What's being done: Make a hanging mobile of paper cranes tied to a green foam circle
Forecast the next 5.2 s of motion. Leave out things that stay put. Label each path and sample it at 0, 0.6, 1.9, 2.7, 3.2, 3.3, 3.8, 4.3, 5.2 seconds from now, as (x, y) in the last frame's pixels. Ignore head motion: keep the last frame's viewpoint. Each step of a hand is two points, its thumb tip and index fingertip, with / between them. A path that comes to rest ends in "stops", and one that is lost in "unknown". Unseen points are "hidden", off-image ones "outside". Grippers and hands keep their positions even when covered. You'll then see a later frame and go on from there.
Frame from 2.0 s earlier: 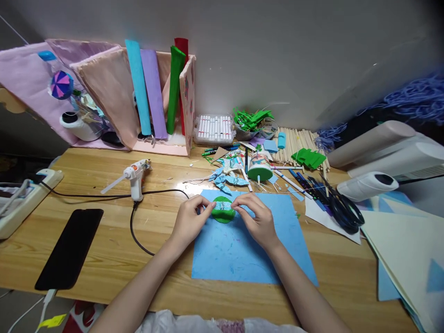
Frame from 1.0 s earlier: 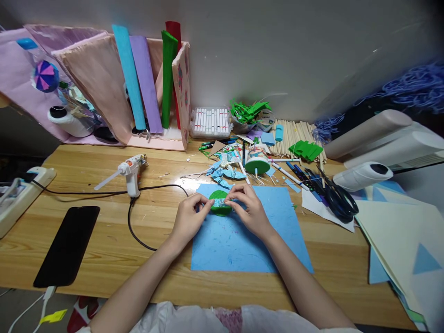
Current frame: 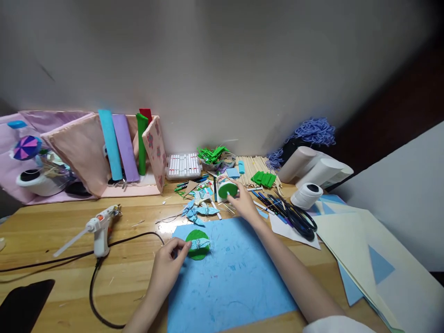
blue paper crane on a string: (200, 244) (187, 240) (175, 233) (183, 231) (219, 231) (222, 229) (223, 234) stops
paper cup with green lid and stick: (226, 188) (248, 188) (188, 167) stops
left hand: (191, 243)/(188, 253) (179, 239)/(176, 247) (167, 233)/(164, 240) (178, 233)/(174, 239) (211, 230)/(207, 240) (214, 229)/(210, 239) (215, 233)/(212, 243) (213, 233)/(211, 242) (214, 237)/(214, 244)
right hand: (229, 195)/(230, 181) (262, 194)/(259, 188) (255, 201)/(252, 201) (240, 192)/(239, 192) (242, 191)/(241, 194) (244, 194)/(242, 196) (245, 201)/(246, 203) (243, 207)/(244, 208) (229, 237)/(227, 239)

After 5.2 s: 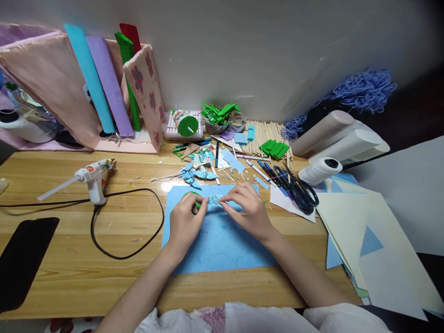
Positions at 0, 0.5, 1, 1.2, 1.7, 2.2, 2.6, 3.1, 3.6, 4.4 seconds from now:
blue paper crane on a string: (214, 200) (215, 201) (215, 202) (215, 201) (216, 204) (216, 205) (219, 202) (218, 205) (221, 210) (220, 210)
left hand: (207, 200)/(206, 206) (208, 201)/(207, 207) (209, 202)/(207, 207) (210, 202)/(208, 206) (211, 203)/(209, 208) (211, 202)/(210, 209) (214, 204)/(213, 206) (215, 205)/(219, 199) (216, 208)/(220, 206) (215, 210)/(219, 205)
right hand: (223, 201)/(220, 203) (222, 203)/(220, 204) (222, 204)/(220, 204) (222, 204)/(222, 204) (222, 205)/(220, 204) (220, 213)/(218, 207) (224, 202)/(222, 202) (225, 204)/(222, 203) stops

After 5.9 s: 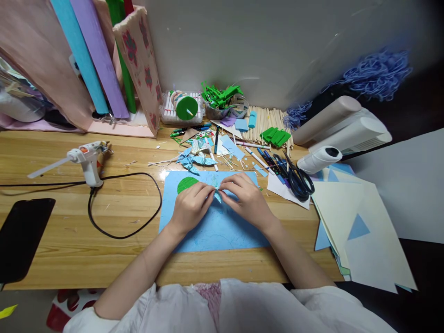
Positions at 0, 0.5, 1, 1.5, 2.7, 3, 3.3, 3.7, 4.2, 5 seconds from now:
blue paper crane on a string: (217, 194) (216, 195) (216, 194) (202, 184) (151, 143) stops
black scissors: (298, 177) (298, 177) (298, 177) (298, 177) (298, 177) (298, 177) (297, 173) (294, 174) (320, 171) (298, 174)
small blue paper piece: (232, 148) (232, 148) (232, 148) (232, 148) hidden hidden (235, 150) (231, 145) (235, 146) (255, 165)
left hand: (212, 195)/(216, 190) (212, 195)/(217, 190) (212, 193)/(215, 190) (193, 184)/(197, 182) (247, 152)/(249, 149) (250, 141)/(249, 141) (235, 150)/(229, 137) (233, 148)/(226, 143) (239, 141)/(233, 134) (267, 156)/(253, 154)
right hand: (222, 191)/(219, 192) (222, 190)/(217, 192) (221, 191)/(216, 192) (229, 186)/(224, 182) (279, 174)/(274, 173) (296, 175)/(293, 172) (306, 184)/(307, 178) (298, 185)/(302, 180) (309, 172)/(305, 181) (280, 171)/(278, 172)

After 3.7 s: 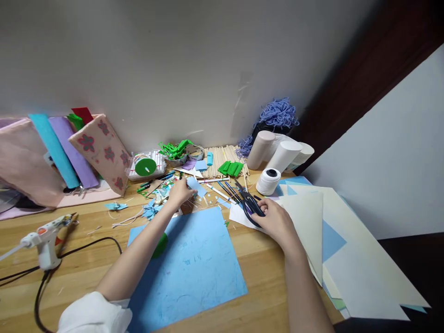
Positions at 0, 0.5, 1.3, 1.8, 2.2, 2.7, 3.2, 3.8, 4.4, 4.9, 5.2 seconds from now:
black scissors: (249, 203) (248, 202) (240, 207) (229, 209) (231, 208) (231, 208) (231, 207) (229, 208) (228, 209) (232, 210) (232, 210)
small blue paper piece: (196, 187) (199, 187) (209, 204) (208, 214) (209, 213) (210, 213) (210, 212) (214, 214) stops
left hand: (195, 191)/(189, 188) (198, 184)/(193, 178) (208, 197)/(202, 196) (200, 201)/(199, 203) (196, 190)/(194, 194) (206, 196)/(202, 203) (187, 187)/(188, 198) (209, 214)/(214, 204) (216, 215)/(214, 206) (213, 214)/(215, 214) (213, 213)/(214, 218)
right hand: (254, 213)/(257, 208) (238, 206)/(242, 214) (222, 209)/(226, 208) (214, 219)/(221, 215) (216, 216)/(224, 213) (215, 217)/(223, 214) (217, 215)/(223, 212) stops

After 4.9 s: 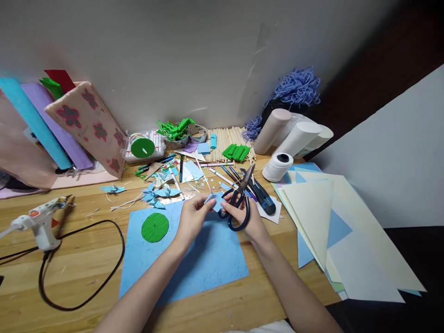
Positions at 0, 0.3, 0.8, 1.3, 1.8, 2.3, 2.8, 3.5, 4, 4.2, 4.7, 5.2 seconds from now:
black scissors: (238, 197) (238, 197) (237, 197) (235, 198) (234, 198) (233, 200) (236, 198) (229, 203) (231, 202) (222, 216) (218, 220) (219, 220)
small blue paper piece: (217, 202) (217, 201) (218, 201) (218, 202) (217, 201) (217, 204) (216, 200) (215, 208) (206, 192) (193, 184) stops
left hand: (217, 200)/(219, 200) (217, 200)/(218, 205) (218, 202)/(218, 205) (219, 199)/(216, 202) (215, 199)/(213, 203) (214, 198)/(215, 205) (222, 202)/(216, 205) (214, 204)/(215, 212) (211, 191)/(208, 195) (195, 184)/(195, 186) stops
right hand: (221, 201)/(224, 199) (221, 201)/(225, 200) (222, 201)/(224, 200) (222, 202)/(224, 201) (220, 204)/(223, 203) (218, 207)/(222, 207) (221, 201)/(224, 203) (216, 205)/(220, 206) (235, 194)/(220, 206) (242, 200)/(214, 228) (237, 206)/(211, 239) (237, 206)/(211, 239)

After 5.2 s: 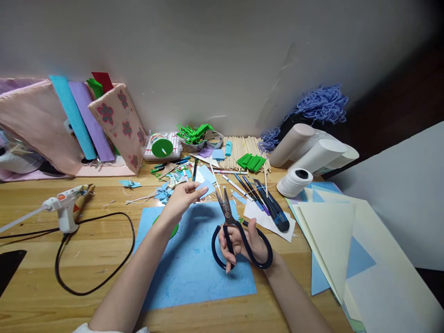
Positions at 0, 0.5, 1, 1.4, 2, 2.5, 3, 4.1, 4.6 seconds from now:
black scissors: (233, 228) (234, 228) (232, 230) (232, 230) (230, 231) (230, 229) (228, 230) (249, 209) (222, 231)
small blue paper piece: (207, 189) (206, 188) (206, 193) (204, 193) (204, 194) (205, 195) (206, 199) (230, 210) (216, 187)
left hand: (209, 188)/(209, 191) (208, 188)/(208, 192) (210, 195)/(205, 199) (207, 195)/(202, 199) (206, 197)/(201, 200) (208, 199)/(202, 201) (210, 201)/(204, 205) (231, 212)/(226, 214) (216, 189)/(212, 188)
right hand: (254, 216)/(224, 246) (254, 216)/(225, 246) (251, 214)/(224, 250) (245, 212)/(234, 246) (255, 215)/(230, 248) (249, 212)/(229, 243) (247, 214)/(225, 244) (237, 208)/(238, 212) (226, 230)/(210, 237)

